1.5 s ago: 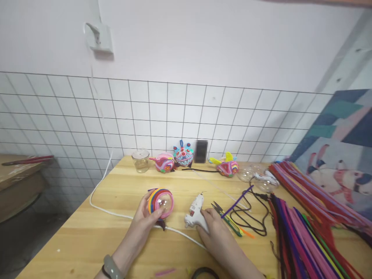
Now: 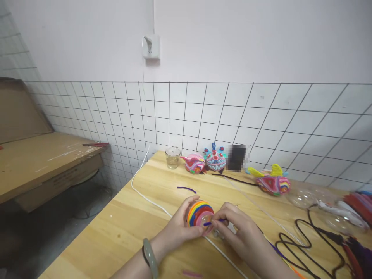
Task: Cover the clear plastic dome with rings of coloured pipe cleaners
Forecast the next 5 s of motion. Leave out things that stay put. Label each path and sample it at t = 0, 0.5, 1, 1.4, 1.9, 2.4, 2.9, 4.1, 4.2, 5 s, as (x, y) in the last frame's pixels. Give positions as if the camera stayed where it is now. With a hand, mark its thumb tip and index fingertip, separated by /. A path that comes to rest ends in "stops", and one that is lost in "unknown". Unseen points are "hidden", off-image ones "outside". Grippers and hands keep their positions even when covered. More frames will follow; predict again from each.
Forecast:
long purple pipe cleaner: (224, 222) (217, 220) (213, 220) (240, 218) (205, 219) (206, 217) (206, 216) (206, 215) (207, 215) (217, 212)
left hand: (206, 230)/(201, 199) (207, 233)/(202, 202) (208, 233)/(202, 203) (208, 231)/(202, 203) (207, 228)/(201, 203) (205, 225)/(199, 202) (205, 223)/(199, 201) (205, 224)/(200, 201) (205, 224)/(200, 201) (198, 213)/(195, 199)

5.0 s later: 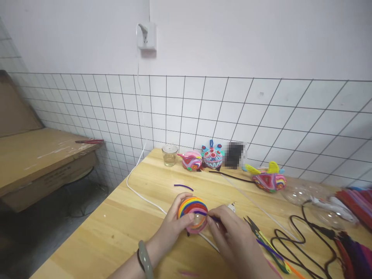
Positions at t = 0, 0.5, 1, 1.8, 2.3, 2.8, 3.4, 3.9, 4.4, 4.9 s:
long purple pipe cleaner: (219, 221) (260, 244) (261, 244) (266, 246) (264, 246) (266, 248) (259, 240) (254, 238) (252, 233) (250, 229)
left hand: (196, 213)/(192, 198) (192, 210)/(190, 195) (193, 212)/(190, 195) (194, 209)/(193, 196) (190, 206)/(191, 196) (184, 201)/(189, 191) (193, 208)/(196, 198) (195, 208)/(194, 201) (194, 205)/(194, 200) (198, 214)/(193, 202)
right hand: (209, 219)/(206, 222) (212, 223)/(200, 213) (212, 222)/(201, 213) (215, 218)/(203, 211) (215, 219)/(202, 212) (216, 218)/(203, 210) (212, 222)/(201, 216) stops

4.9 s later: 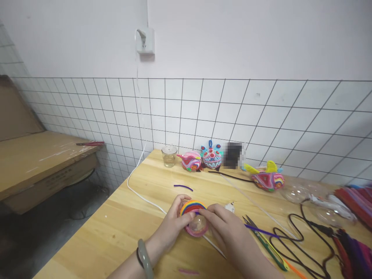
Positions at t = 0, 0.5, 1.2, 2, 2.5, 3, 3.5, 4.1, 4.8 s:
clear plastic dome with rainbow rings: (194, 218) (194, 216) (193, 214) (179, 198) (194, 211) (201, 217) (206, 226) (194, 206) (194, 204)
white hot glue gun: (229, 209) (229, 209) (229, 209) (224, 222) (227, 227) stops
long purple pipe cleaner: (247, 226) (224, 207) (237, 202) (191, 166) (230, 187) (227, 186) (224, 190) (249, 238) (258, 257)
left hand: (197, 213)/(192, 201) (194, 210)/(194, 198) (195, 210)/(191, 194) (173, 191)/(176, 189) (191, 206)/(190, 192) (198, 216)/(196, 199) (206, 237)/(202, 207) (197, 214)/(192, 193) (189, 217)/(194, 200)
right hand: (209, 221)/(197, 214) (221, 211)/(211, 205) (234, 210)/(220, 202) (235, 234)/(230, 219) (207, 220)/(209, 197) (206, 223)/(201, 193) (211, 232)/(207, 196) (222, 230)/(209, 227) (235, 233)/(232, 218)

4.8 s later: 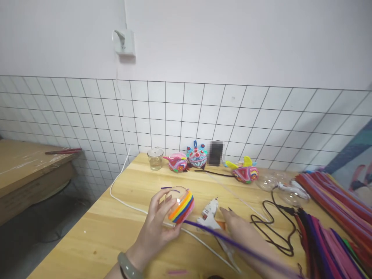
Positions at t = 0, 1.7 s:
clear plastic dome with rainbow rings: (179, 205) (191, 221)
white hot glue gun: (212, 222) (238, 202)
long purple pipe cleaner: (235, 244) (198, 180)
left hand: (175, 218)/(178, 200) (189, 227)/(190, 204)
right hand: (219, 226)/(216, 213) (231, 212)/(239, 235)

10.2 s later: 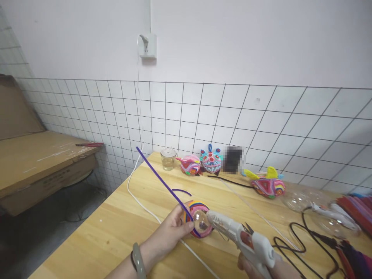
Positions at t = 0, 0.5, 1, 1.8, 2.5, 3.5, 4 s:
white hot glue gun: hidden hidden (250, 218) (228, 220) stops
long purple pipe cleaner: (167, 186) (165, 186) (164, 184) (232, 190) (269, 251) (229, 238) (230, 239)
left hand: (196, 224)/(197, 207) (197, 223)/(197, 207) (196, 222)/(196, 205) (201, 232)/(198, 215) (204, 234)/(199, 214) (202, 238)/(199, 207) (203, 236)/(198, 213)

